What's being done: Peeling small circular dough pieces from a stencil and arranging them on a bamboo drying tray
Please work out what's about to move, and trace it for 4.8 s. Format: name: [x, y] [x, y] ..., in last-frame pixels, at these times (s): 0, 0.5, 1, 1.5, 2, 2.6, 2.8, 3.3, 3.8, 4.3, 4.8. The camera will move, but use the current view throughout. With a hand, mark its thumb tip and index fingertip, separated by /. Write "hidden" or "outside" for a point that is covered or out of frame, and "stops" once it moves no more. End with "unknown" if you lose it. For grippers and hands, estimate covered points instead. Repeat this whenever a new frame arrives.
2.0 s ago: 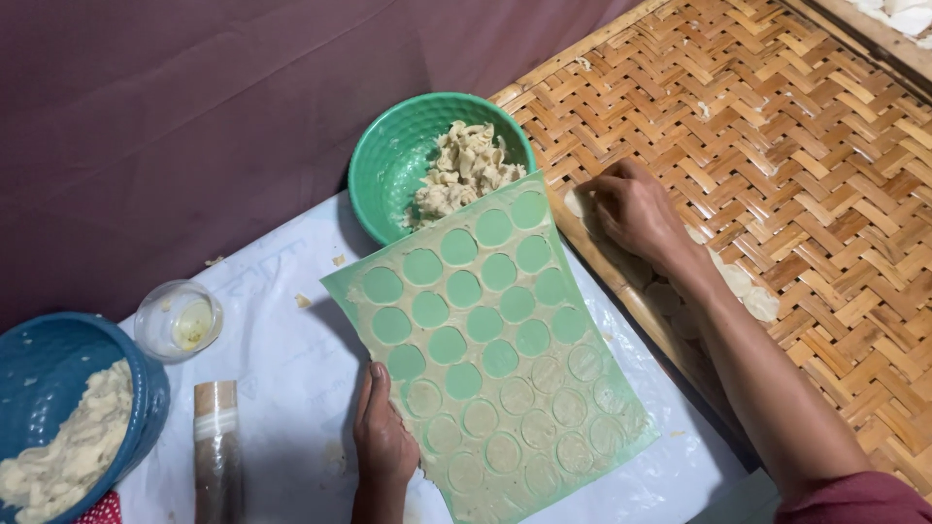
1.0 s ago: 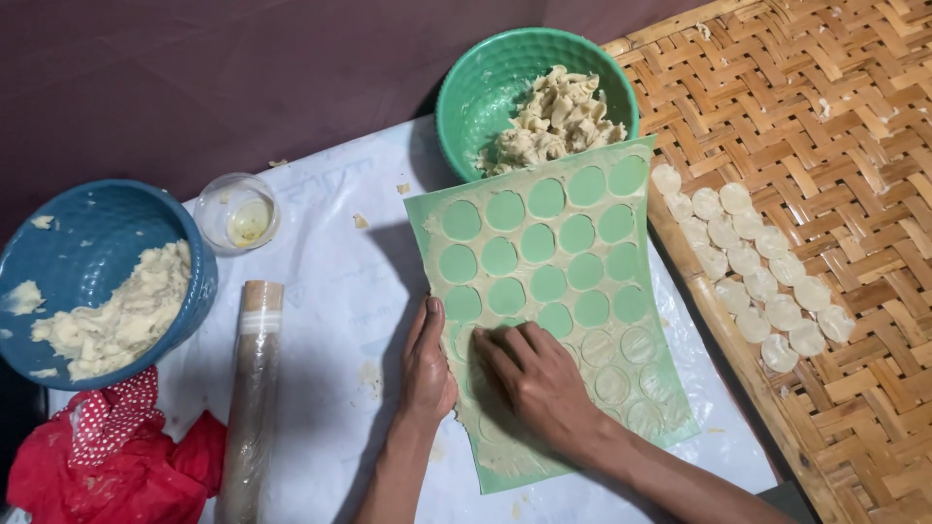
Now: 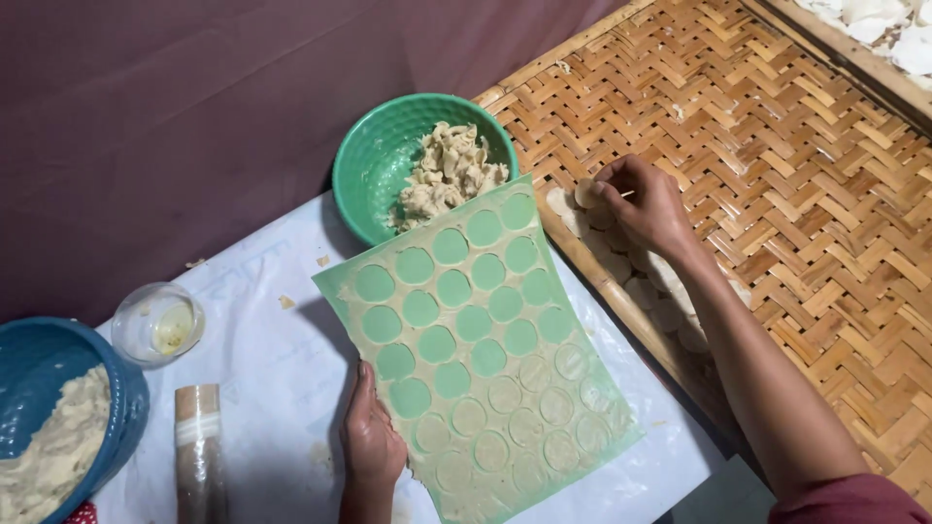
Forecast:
green plastic stencil sheet with dough: [478, 346] [479, 347] [465, 342] [424, 325] [427, 322] [441, 322] [443, 328] [441, 329] [445, 325] [399, 317] [404, 320]
small round dough piece: [534, 373] [535, 374] [524, 368] [498, 341] [504, 341] [602, 192] [608, 183] [604, 187] stops
small round dough piece: [572, 361] [572, 362] [558, 355] [530, 316] [536, 320] [543, 324] [543, 325] [545, 328] [547, 326] [510, 304] [515, 307]
small round dough piece: [556, 406] [559, 406] [548, 400] hidden hidden [536, 369] [537, 370] [537, 373] [539, 370] [505, 352] [510, 353]
small round dough piece: [504, 393] [506, 395] [497, 390] [476, 367] [480, 368] [483, 371] [485, 370] [484, 373] [486, 371] [454, 358] [460, 361]
small round dough piece: [597, 392] [598, 392] hidden hidden hidden [570, 349] [571, 352] [571, 353] [573, 351] hidden hidden
small round dough piece: [526, 426] [526, 428] [519, 423] hidden hidden [509, 396] [512, 397] [511, 401] [513, 398] [482, 379] [489, 383]
small round dough piece: [491, 450] [492, 452] [484, 448] [474, 424] [477, 426] [479, 427] [482, 428] [481, 431] [483, 427] [458, 414] [464, 416]
small round dough piece: [467, 416] [470, 417] [462, 413] [446, 399] [448, 399] [451, 400] [453, 399] [452, 402] [453, 400] [426, 392] [432, 393]
left hand: [365, 372]/[387, 342] [365, 373]/[388, 344] [353, 368]/[359, 338] [324, 378]/[348, 341] [326, 376]/[352, 342] [333, 374]/[361, 347] [335, 376]/[361, 348] [336, 377]/[362, 348] [338, 373]/[366, 352] [302, 384]/[327, 351] [309, 387]/[333, 362]
right hand: [599, 191]/[602, 184] [588, 192]/[595, 193] [580, 239]/[575, 216] [519, 359]/[505, 323] [515, 359]/[511, 336] [615, 187]/[623, 169] [624, 174]/[631, 156] [619, 177]/[618, 162] [608, 179]/[605, 181] [523, 304]/[514, 284] [523, 318]/[521, 298]

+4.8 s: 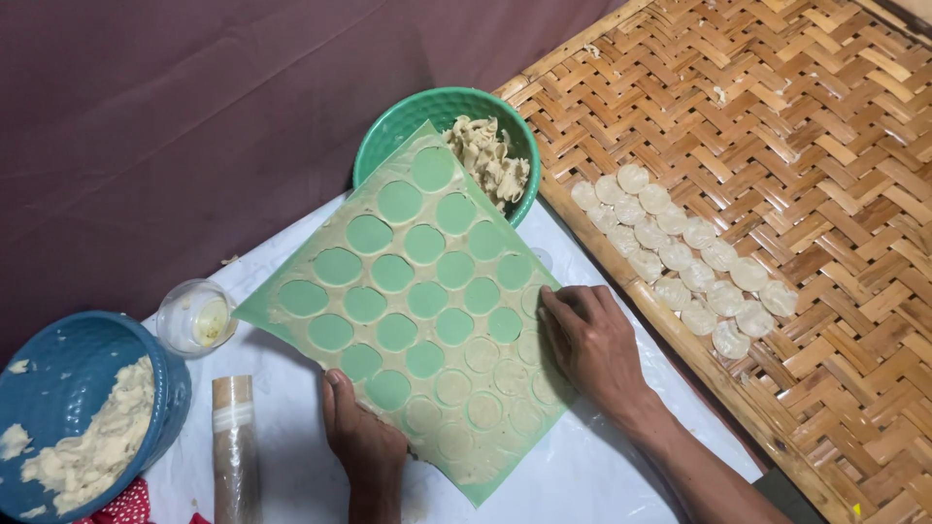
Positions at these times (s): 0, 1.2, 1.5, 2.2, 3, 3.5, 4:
green plastic stencil sheet with dough: [425, 313] [445, 315] [443, 316] [408, 305] [415, 305] [427, 307] [427, 309]
small round dough piece: [536, 301] [569, 173] [568, 172] [562, 179] stops
small round dough piece: [532, 346] [540, 354] [540, 355] [517, 334] [520, 352] [589, 165] [591, 163]
small round dough piece: hidden [574, 331] [574, 332] hidden hidden [564, 315] [563, 316]
right hand: [545, 312]/[543, 291] [577, 167]/[578, 161] [574, 173]/[577, 170] [546, 295]/[537, 279] [534, 348]/[531, 345] [602, 158]/[602, 153] [608, 153]/[597, 143]

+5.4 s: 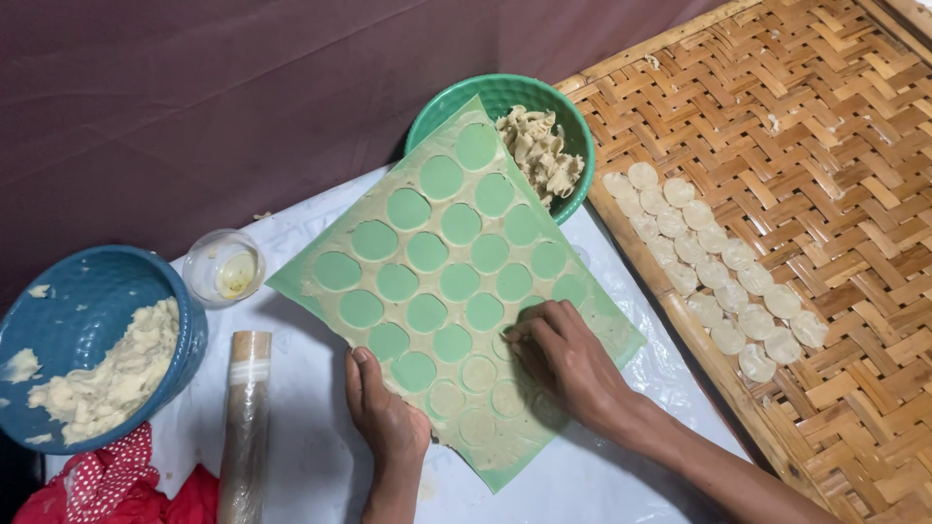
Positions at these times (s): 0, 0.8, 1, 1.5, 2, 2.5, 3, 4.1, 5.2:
green plastic stencil sheet with dough: [460, 291] [462, 295] [462, 294] [459, 293] [407, 274] [380, 264] [407, 272] [420, 285] [410, 258]
small round dough piece: [505, 345] [674, 166] [669, 166] [665, 169] [669, 177] stops
small round dough piece: hidden [602, 324] [604, 322] [603, 318] [561, 282] [553, 305] [573, 309] [602, 162] [596, 172]
small round dough piece: hidden [539, 372] [540, 370] [539, 368] [509, 343] [498, 337] [516, 348] [522, 358] [519, 326]
small round dough piece: [508, 397] [508, 403] [509, 402] [508, 399] [484, 381] [474, 376] [491, 384] [496, 394] [495, 365]
small round dough piece: hidden [573, 383] [576, 383] [575, 380] [549, 349] [536, 337] [551, 347] [558, 360] [557, 329]
small round dough piece: [478, 374] [478, 377] [478, 375] [477, 374] [447, 362] [437, 361] [456, 370] [460, 375] [457, 348]
left hand: [359, 354]/[382, 330] [362, 354]/[380, 329] [363, 353]/[386, 332] [360, 354]/[382, 331] [314, 364]/[341, 334] [285, 390]/[316, 368] [315, 389]/[339, 373] [328, 386]/[346, 370] [310, 362]/[343, 338]
right hand: [520, 359]/[511, 333] [686, 170]/[689, 155] [684, 165]/[680, 154] [698, 165]/[677, 167] [620, 235]/[608, 219] [571, 325]/[567, 302] [571, 321]/[570, 305] [611, 158]/[602, 152] [613, 169]/[616, 142]

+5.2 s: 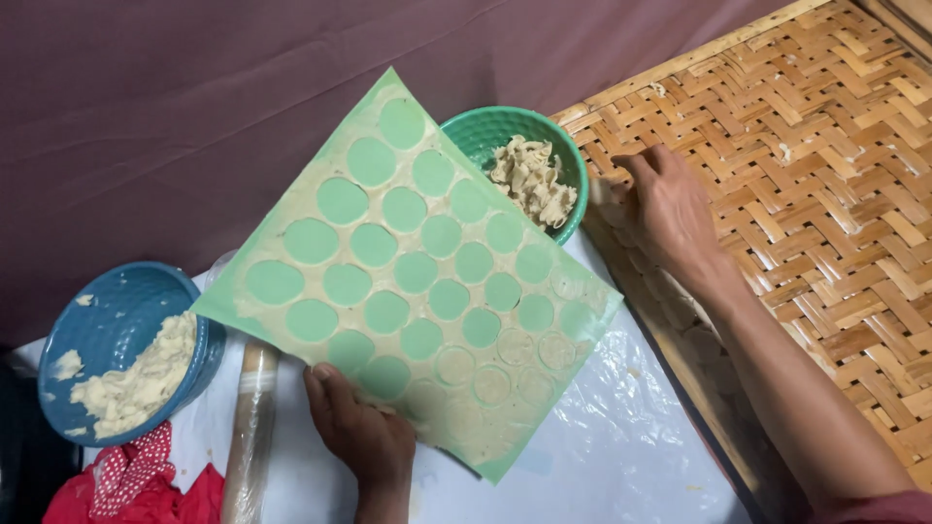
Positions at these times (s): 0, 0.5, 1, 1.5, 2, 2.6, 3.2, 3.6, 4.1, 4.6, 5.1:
green plastic stencil sheet with dough: [412, 277] [410, 268] [431, 267] [427, 262] [443, 262] [440, 259] [437, 250] [445, 250] stops
small round dough piece: [515, 346] [519, 332] [531, 319] [579, 270] [620, 183] stops
small round dough piece: [491, 384] [500, 370] [508, 372] [509, 369] [520, 371] [517, 368] [516, 355] [520, 359] [642, 179] stops
small round dough piece: [555, 351] [560, 346] [566, 340] [571, 335] [584, 340] [582, 336] [586, 332] stops
small round dough piece: [454, 365] [461, 352] [472, 353] [472, 350] [482, 352] [480, 348] [481, 337] stops
small round dough piece: hidden hidden hidden [550, 373] [560, 376] [559, 373] [563, 369] stops
left hand: [312, 375]/[346, 352] [322, 368]/[357, 356] [341, 364]/[374, 373] [341, 363]/[371, 365] [351, 358]/[379, 359] [350, 351]/[380, 347] [349, 347]/[381, 336] [357, 346]/[388, 344] [363, 343]/[390, 342] [362, 340]/[390, 334] [358, 340]/[382, 322]
right hand: [620, 190]/[623, 163] [538, 345]/[515, 312] [539, 338]/[530, 326] [595, 272]/[591, 266] [633, 180]/[629, 175] [658, 168]/[671, 180] [540, 366]/[521, 340] [530, 372]/[529, 364] [657, 176]/[657, 171] [659, 165]/[659, 173] [632, 193]/[600, 169]

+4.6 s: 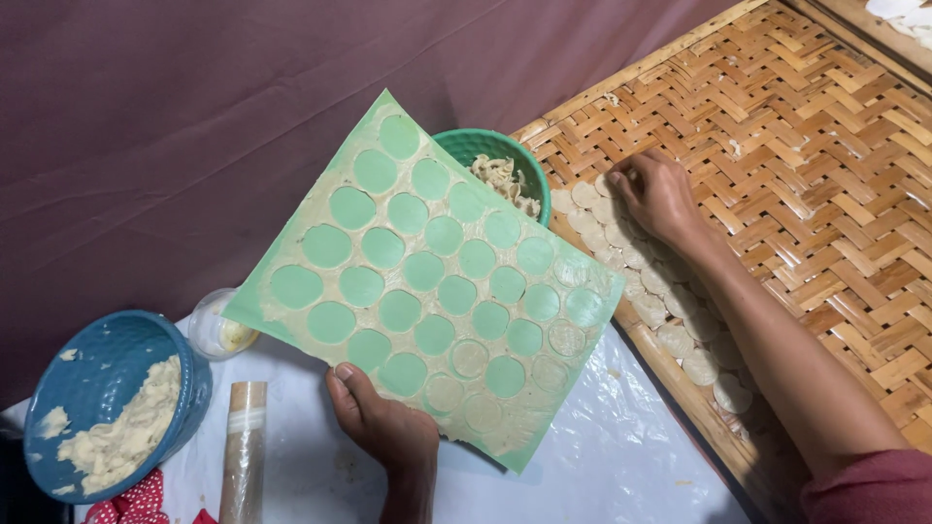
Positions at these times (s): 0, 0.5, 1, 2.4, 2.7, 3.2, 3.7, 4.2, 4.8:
green plastic stencil sheet with dough: [424, 279] [419, 282] [403, 284] [412, 285] [410, 291] [406, 283] [388, 280] [400, 280] [408, 280]
small round dough piece: [566, 338] [561, 338] [544, 340] [556, 184] [547, 181] stops
small round dough piece: [469, 358] [465, 359] [449, 363] [447, 360] [444, 362] [440, 359] [437, 357] [444, 360] [561, 176]
small round dough piece: [548, 374] [545, 374] [528, 375] [525, 382] [524, 384] [519, 381] hidden hidden [526, 372]
left hand: [341, 372]/[369, 364] [337, 373]/[361, 352] [324, 377]/[351, 375] [322, 366]/[347, 367] [318, 369]/[345, 379] [314, 366]/[339, 362] [312, 374]/[340, 378] [322, 375]/[350, 383] [327, 370]/[351, 381]
right hand: [617, 174]/[618, 180] [592, 202]/[560, 183] [555, 269]/[539, 256] [568, 177]/[565, 171] [557, 174]/[554, 173] [560, 177]/[553, 168] [468, 365]/[438, 335] [451, 363]/[448, 354] [572, 169]/[569, 166]

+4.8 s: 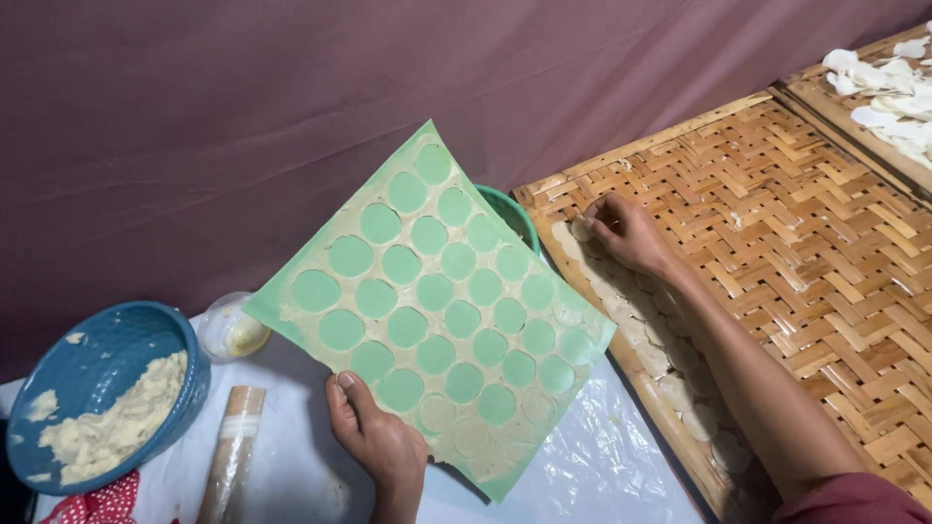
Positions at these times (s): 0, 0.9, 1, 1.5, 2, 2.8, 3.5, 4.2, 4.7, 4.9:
small round dough piece: [536, 406] [525, 402] [525, 403] [522, 404] [534, 396] [608, 221] [607, 226] [588, 229] stops
right hand: [594, 223]/[591, 220] [566, 294]/[559, 283] [532, 364]/[517, 348] [564, 413]/[535, 388] [549, 417]/[542, 404] [621, 222]/[619, 220] [620, 220]/[620, 220] [617, 236]/[622, 214] [462, 433]/[435, 400] [457, 420]/[447, 407]

